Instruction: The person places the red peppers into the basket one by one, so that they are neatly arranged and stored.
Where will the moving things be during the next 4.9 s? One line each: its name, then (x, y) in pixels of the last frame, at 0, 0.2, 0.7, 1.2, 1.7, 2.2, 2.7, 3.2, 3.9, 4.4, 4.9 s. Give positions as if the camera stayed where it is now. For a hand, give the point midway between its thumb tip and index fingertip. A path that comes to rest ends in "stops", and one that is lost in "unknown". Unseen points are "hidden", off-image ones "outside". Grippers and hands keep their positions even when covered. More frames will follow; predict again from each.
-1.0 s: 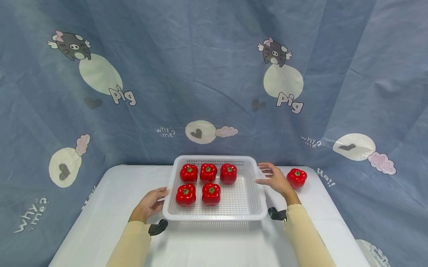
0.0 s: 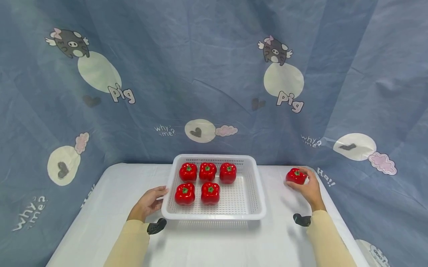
red bell pepper: (296, 177) (296, 177) (296, 178) (296, 178) (295, 179) (292, 181) (288, 183) (284, 184) (282, 183) (281, 182) (277, 180)
right hand: (288, 173) (293, 173) (295, 174) (293, 175) (292, 177) (289, 178) (285, 180) (280, 181) (278, 179) (277, 178) (274, 176)

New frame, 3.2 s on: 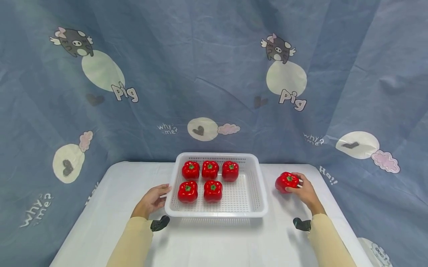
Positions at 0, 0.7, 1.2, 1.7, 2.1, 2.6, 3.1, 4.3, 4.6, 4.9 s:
red bell pepper: (287, 182) (285, 181) (284, 180) (280, 178) (278, 178) (272, 175) (264, 175) (246, 179) (244, 180) (243, 182)
right hand: (283, 180) (280, 177) (279, 176) (276, 174) (273, 174) (268, 171) (260, 170) (241, 174) (238, 176) (236, 177)

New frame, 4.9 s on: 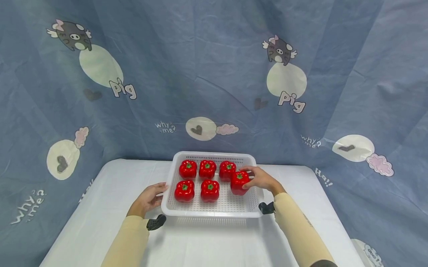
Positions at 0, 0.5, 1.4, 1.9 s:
red bell pepper: (240, 182) (237, 186) (234, 189) (234, 190)
right hand: (234, 178) (231, 182) (228, 187) (229, 188)

